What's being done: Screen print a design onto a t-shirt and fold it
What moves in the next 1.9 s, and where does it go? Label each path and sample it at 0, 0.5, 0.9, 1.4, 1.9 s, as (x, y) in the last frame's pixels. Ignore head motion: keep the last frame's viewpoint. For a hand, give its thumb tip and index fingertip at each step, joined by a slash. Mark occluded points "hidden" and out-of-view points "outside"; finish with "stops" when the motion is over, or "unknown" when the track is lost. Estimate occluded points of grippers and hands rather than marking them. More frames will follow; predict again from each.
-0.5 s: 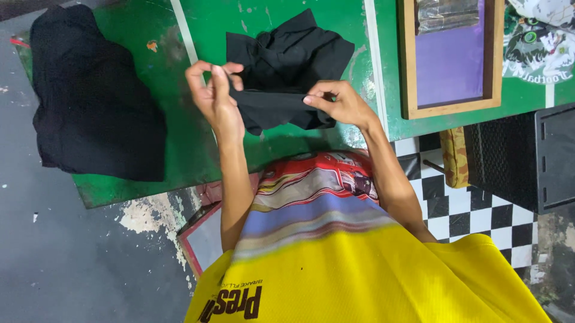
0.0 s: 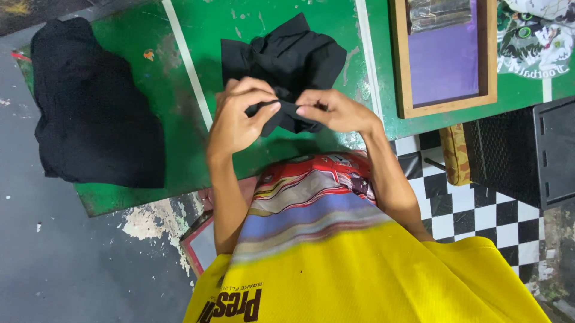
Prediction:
left hand: (277, 103)/(279, 100) (286, 106)/(289, 108) (282, 102)/(273, 100) (264, 85)/(260, 87) (299, 108)/(296, 114)
right hand: (300, 109)/(298, 110) (313, 96)/(308, 87) (322, 96)/(323, 82) (318, 113)/(314, 118) (309, 110)/(311, 111)

